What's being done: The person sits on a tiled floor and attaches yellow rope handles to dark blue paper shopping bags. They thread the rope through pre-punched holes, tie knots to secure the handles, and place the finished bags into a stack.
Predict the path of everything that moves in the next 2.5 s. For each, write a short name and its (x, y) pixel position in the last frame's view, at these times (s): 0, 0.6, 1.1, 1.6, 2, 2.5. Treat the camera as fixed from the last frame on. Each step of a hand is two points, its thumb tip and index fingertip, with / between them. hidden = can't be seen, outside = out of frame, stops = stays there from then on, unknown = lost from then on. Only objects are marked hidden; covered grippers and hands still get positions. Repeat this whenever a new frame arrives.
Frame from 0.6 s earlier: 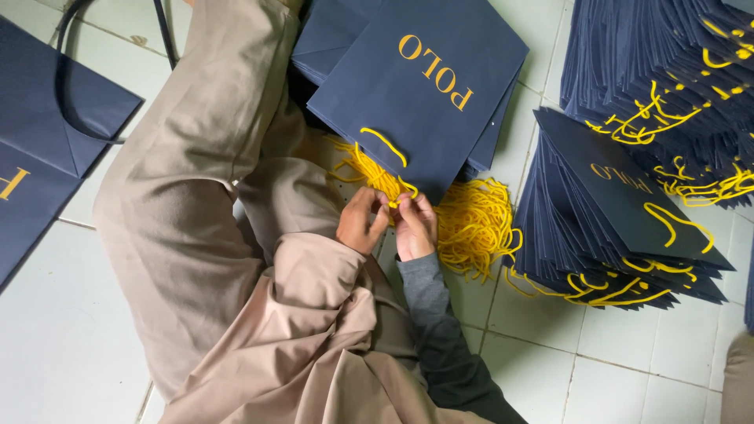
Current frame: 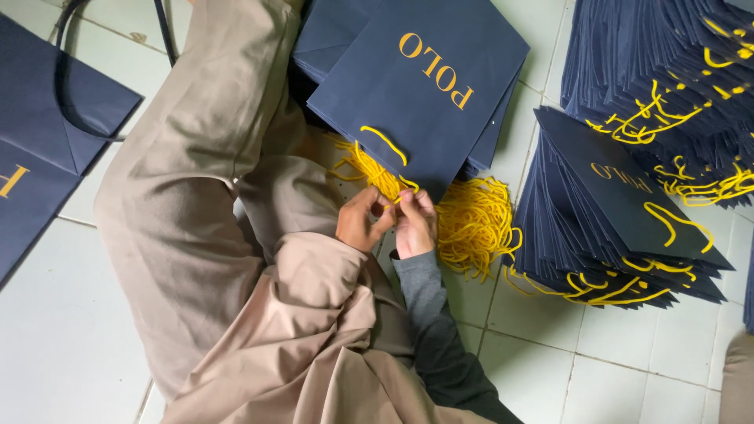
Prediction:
dark blue POLO paper bag: (418, 87) (418, 87) (417, 89) (415, 91) (418, 79) (421, 72)
yellow rope handle: (390, 152) (382, 148) (377, 159) (399, 137) (396, 117) (371, 151)
left hand: (395, 208)/(387, 209) (360, 161)/(354, 157) (367, 172)/(364, 166) (379, 171)/(371, 177) (379, 180)/(378, 180) (360, 193)/(363, 189)
right hand: (407, 193)/(406, 197) (395, 225)/(402, 219) (389, 181)/(400, 178) (429, 143)/(434, 116) (390, 172)/(420, 142) (383, 196)/(393, 170)

